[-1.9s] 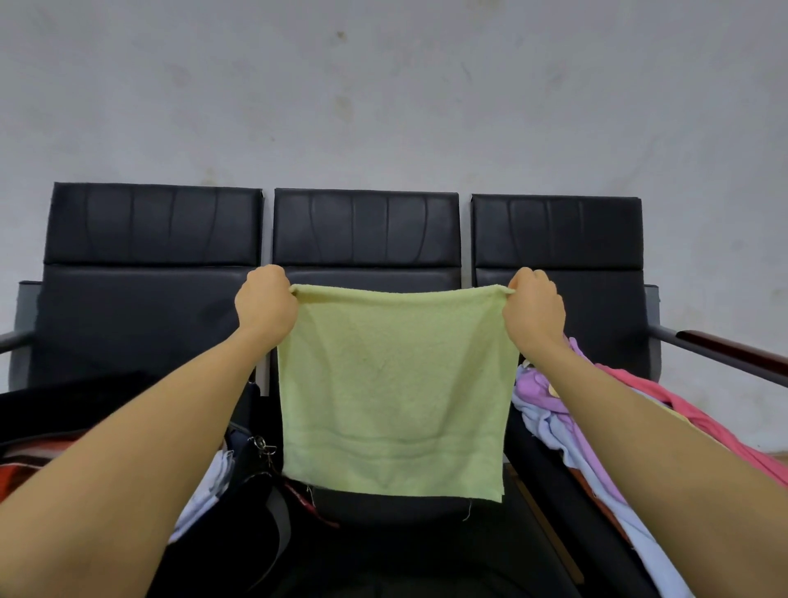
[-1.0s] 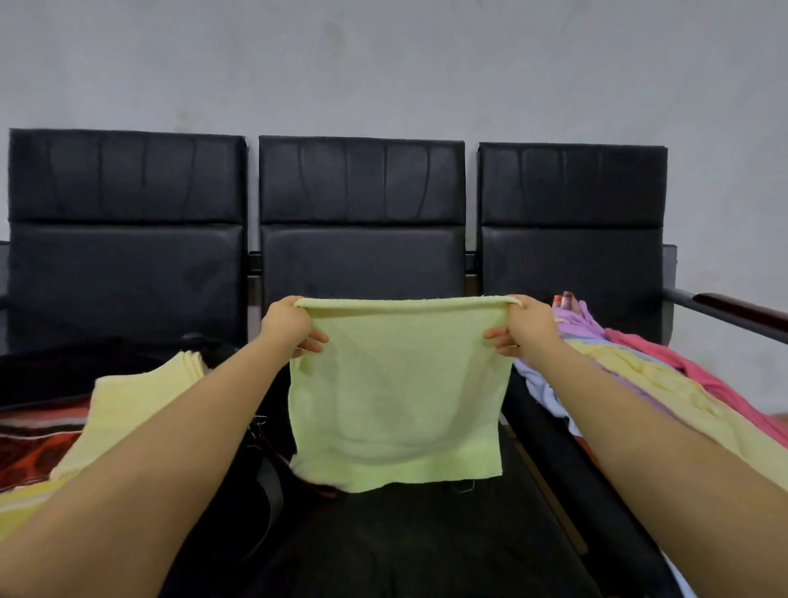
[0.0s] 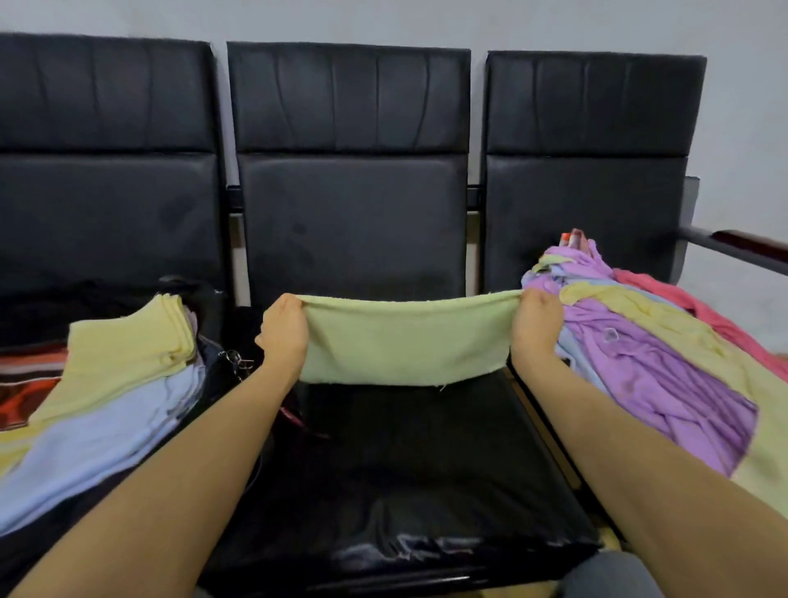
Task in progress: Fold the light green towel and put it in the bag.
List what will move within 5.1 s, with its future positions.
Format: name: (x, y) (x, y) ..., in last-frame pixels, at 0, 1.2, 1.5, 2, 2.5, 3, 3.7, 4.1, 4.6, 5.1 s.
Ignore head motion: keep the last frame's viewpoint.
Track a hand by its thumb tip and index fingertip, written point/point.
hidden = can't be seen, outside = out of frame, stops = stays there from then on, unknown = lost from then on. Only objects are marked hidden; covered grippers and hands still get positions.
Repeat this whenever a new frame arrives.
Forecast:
light green towel: (406, 342) (411, 410) (415, 406) (403, 408) (397, 423) (408, 422) (349, 348) (211, 313) (59, 377) (51, 400)
left hand: (295, 303)/(314, 309) (334, 353)/(321, 345) (328, 384)/(311, 355) (311, 368)/(329, 327) (367, 359)/(377, 329) (373, 399)/(370, 382) (292, 339)/(296, 317) (97, 311)/(106, 287) outside outside
right hand: (534, 296)/(519, 303) (490, 352)/(495, 347) (441, 372)/(436, 353) (397, 408)/(396, 375) (426, 371)/(423, 380) (433, 385)/(465, 385) (362, 312)/(379, 308) (184, 262)/(209, 252) (37, 325)/(56, 316) (22, 356)/outside

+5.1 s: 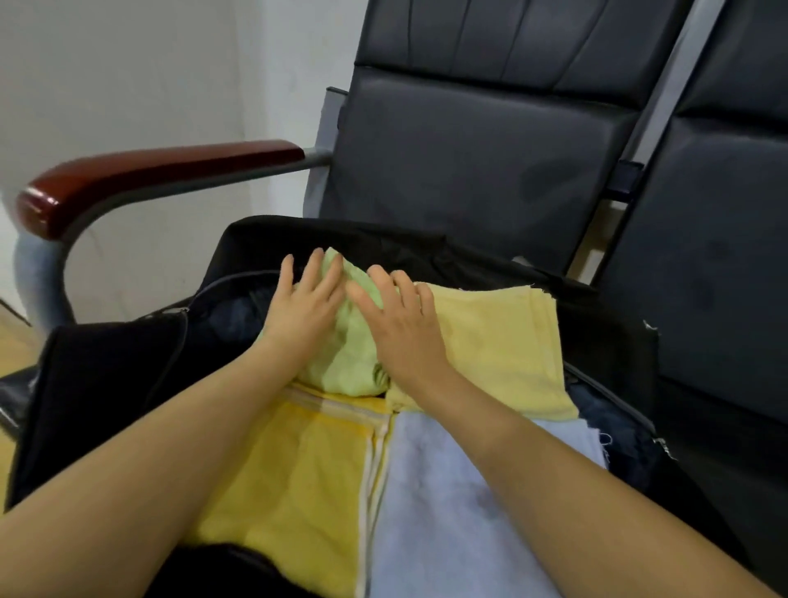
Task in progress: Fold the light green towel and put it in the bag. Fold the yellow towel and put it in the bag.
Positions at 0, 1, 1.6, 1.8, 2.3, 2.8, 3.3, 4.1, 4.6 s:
light green towel: (342, 333) (340, 306) stops
left hand: (318, 316)/(329, 278) (426, 312)/(440, 276) outside outside outside unknown
right hand: (390, 310)/(357, 280) (520, 321)/(504, 314) outside outside unknown

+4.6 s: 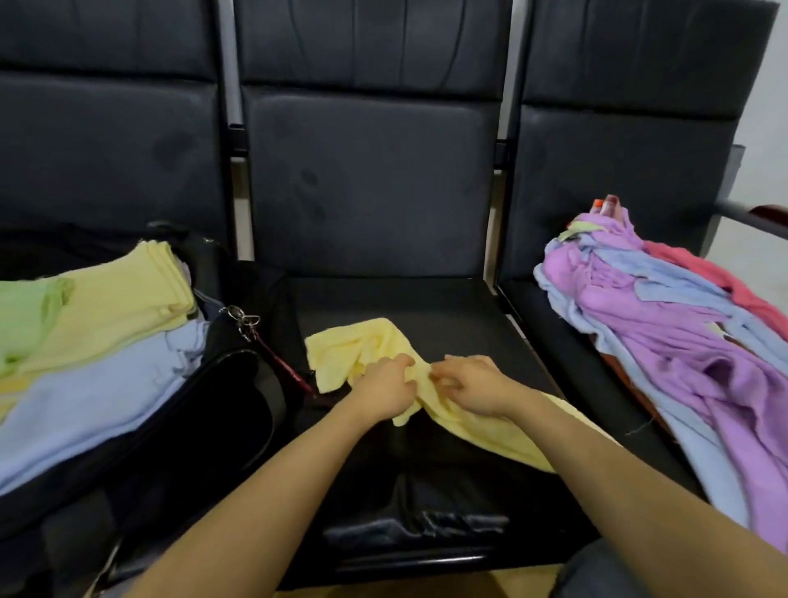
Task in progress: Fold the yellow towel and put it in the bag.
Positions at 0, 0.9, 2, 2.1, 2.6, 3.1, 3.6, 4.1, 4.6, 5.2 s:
pale yellow towel: (449, 404) (448, 395) (425, 355) (422, 353) (428, 365) (430, 378) (392, 348) (490, 237) (510, 279) (558, 208)
left hand: (413, 379)/(412, 358) (374, 408)/(385, 397) (333, 277)/(333, 247) (338, 274)/(353, 245) (397, 304)/(410, 279) (370, 274)/(364, 295) (315, 164)/(309, 202) (278, 39)/(274, 13) (280, 102)/(282, 40) (254, 47)/(278, 11)
right hand: (443, 382)/(426, 375) (435, 365)/(435, 366) (464, 290)/(467, 257) (462, 296)/(448, 261) (413, 296)/(410, 302) (444, 291)/(435, 283) (490, 227)/(499, 191) (569, 101)/(631, 33) (626, 117)/(593, 110) (647, 97)/(650, 38)

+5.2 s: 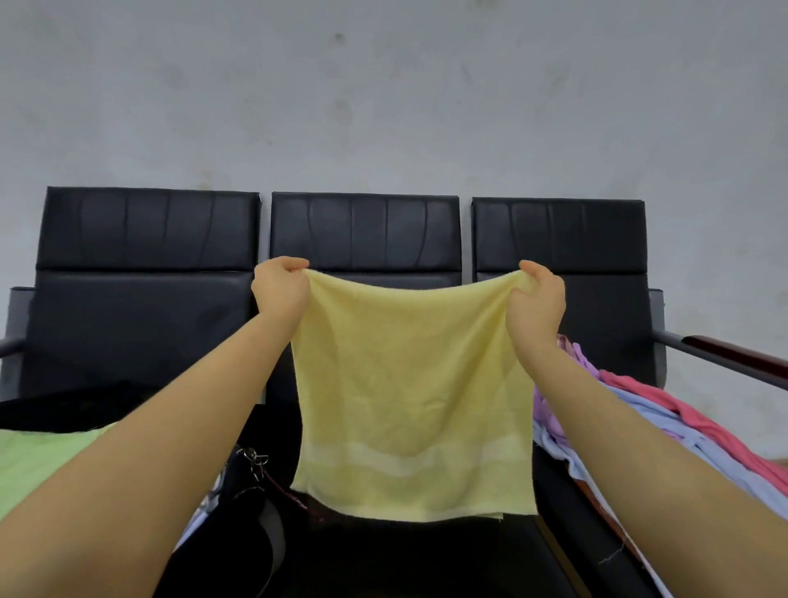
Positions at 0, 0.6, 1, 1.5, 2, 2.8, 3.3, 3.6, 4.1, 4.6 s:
pale yellow towel: (414, 399) (409, 403) (410, 401) (414, 407) (401, 422) (400, 422) (401, 439) (405, 420) (404, 382) (413, 499)
left hand: (286, 279)/(302, 258) (284, 268)/(302, 264) (282, 294)/(293, 256) (284, 295)/(286, 262) (267, 306)/(283, 308) (271, 309)/(281, 312) (298, 364)/(306, 342) (322, 331)/(320, 315) (305, 363)/(315, 355) (309, 442)/(312, 463)
right hand: (526, 294)/(522, 261) (539, 291)/(539, 262) (546, 298)/(536, 265) (541, 311)/(535, 267) (536, 304)/(523, 297) (535, 305)/(523, 304) (508, 349)/(489, 339) (493, 331)/(479, 316) (501, 351)/(492, 340) (503, 428)/(500, 440)

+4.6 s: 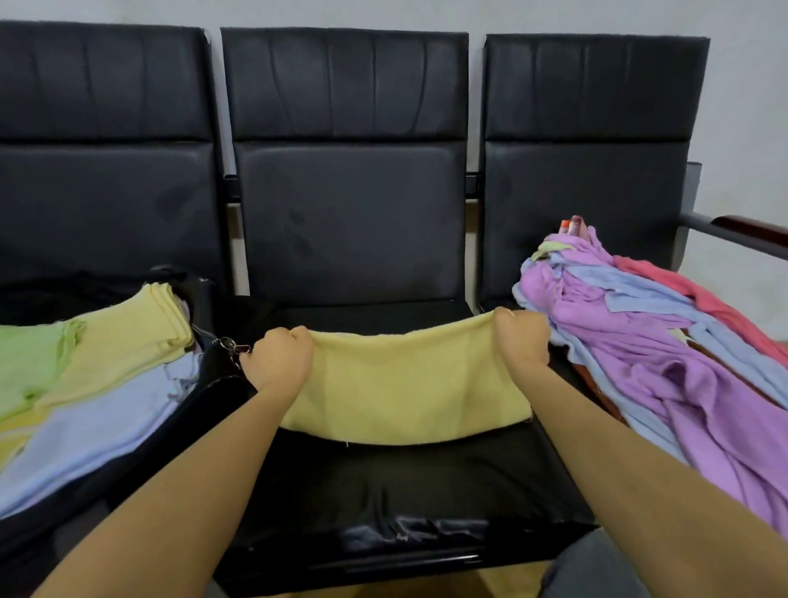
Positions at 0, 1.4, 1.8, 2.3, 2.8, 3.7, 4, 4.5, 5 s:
pale yellow towel: (404, 385) (409, 390) (396, 404) (403, 415) (411, 417) (408, 412) (410, 413) (357, 358) (175, 334)
left hand: (291, 331)/(297, 352) (323, 365)/(313, 332) (311, 354)/(326, 319) (388, 355)/(398, 339) (376, 378)/(375, 361) (422, 418)/(401, 390) (373, 409)/(370, 384) (297, 349)/(299, 324) (54, 343)/(65, 293)
right hand: (505, 314)/(500, 327) (423, 356)/(419, 333) (379, 396)/(381, 365) (441, 376)/(438, 382) (432, 377)/(452, 375) (449, 390)/(459, 376) (428, 393)/(455, 393) (370, 317)/(391, 305) (156, 278)/(187, 263)

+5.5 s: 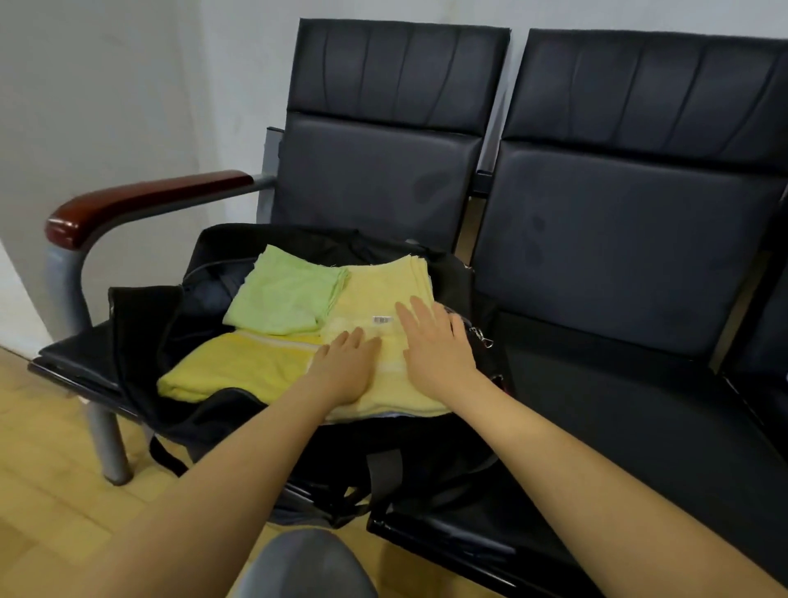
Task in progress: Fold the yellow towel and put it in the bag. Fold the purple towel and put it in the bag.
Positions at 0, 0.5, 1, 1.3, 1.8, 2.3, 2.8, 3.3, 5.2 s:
purple towel: outside outside outside outside outside outside outside outside (749, 461)
left hand: (361, 353)/(375, 331) (363, 328)/(361, 314) (576, 330)/(577, 321) outside outside outside outside outside/(764, 305) (599, 359)/(609, 361)
right hand: (412, 340)/(404, 298) (432, 323)/(432, 316) (651, 345)/(633, 347) outside outside outside outside outside (759, 416)/(757, 421)

